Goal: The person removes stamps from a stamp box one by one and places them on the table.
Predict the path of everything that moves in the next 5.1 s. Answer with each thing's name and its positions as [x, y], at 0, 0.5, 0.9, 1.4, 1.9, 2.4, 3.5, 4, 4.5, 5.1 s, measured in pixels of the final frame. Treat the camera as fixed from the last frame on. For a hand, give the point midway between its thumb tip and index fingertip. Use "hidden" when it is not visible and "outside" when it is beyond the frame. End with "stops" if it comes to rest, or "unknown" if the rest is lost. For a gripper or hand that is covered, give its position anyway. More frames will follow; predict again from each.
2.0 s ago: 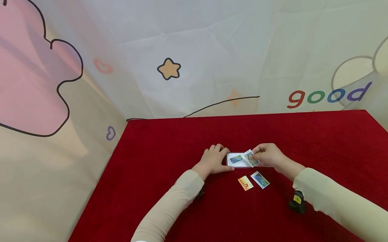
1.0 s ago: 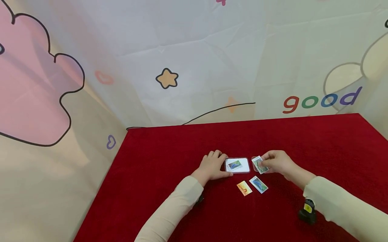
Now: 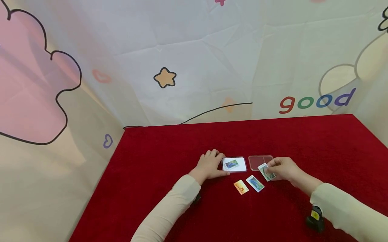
green postage stamp: [267, 172] [268, 177] [269, 178] [268, 179] stops
right hand: [264, 168] [266, 172] [266, 174] [265, 174] [266, 173] [266, 173] [265, 170] [259, 168] [253, 166] [240, 164]

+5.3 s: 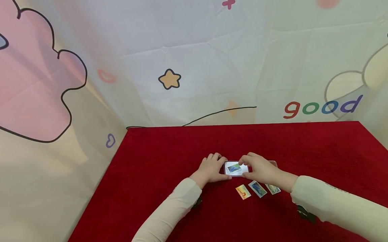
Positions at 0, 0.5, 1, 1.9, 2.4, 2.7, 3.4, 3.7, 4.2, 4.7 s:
right hand: [240, 167] [232, 166] [230, 167] [230, 167] [230, 167] [230, 167] [231, 167] stops

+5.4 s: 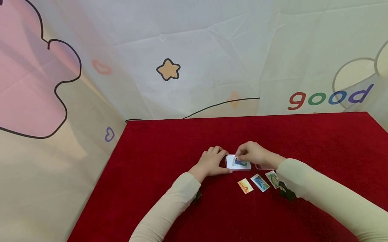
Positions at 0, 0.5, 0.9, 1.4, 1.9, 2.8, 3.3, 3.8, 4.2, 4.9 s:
blue-green postage stamp: [241, 161] [244, 161] [245, 159] [247, 157] [246, 160] [241, 171] [236, 179] [234, 185] [233, 188] [231, 191]
right hand: [236, 156] [239, 154] [243, 152] [246, 152] [245, 154] [241, 164] [238, 172] [235, 177] [234, 180] [232, 182]

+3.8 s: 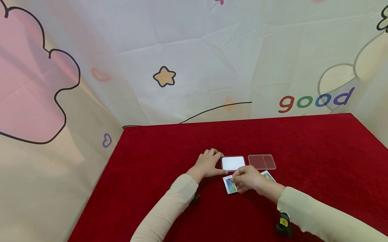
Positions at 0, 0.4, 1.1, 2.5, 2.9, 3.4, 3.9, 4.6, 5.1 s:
right hand: [230, 177] [229, 180] [228, 183] [233, 185] [234, 182] [236, 177] [238, 174] [244, 167] [248, 162]

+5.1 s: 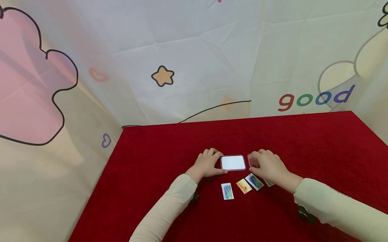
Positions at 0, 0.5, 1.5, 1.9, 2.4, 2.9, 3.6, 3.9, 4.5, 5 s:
right hand: [248, 161] [252, 158] [257, 157] [258, 158] [260, 159] [262, 159] [262, 160] [263, 160] [261, 159] [257, 158]

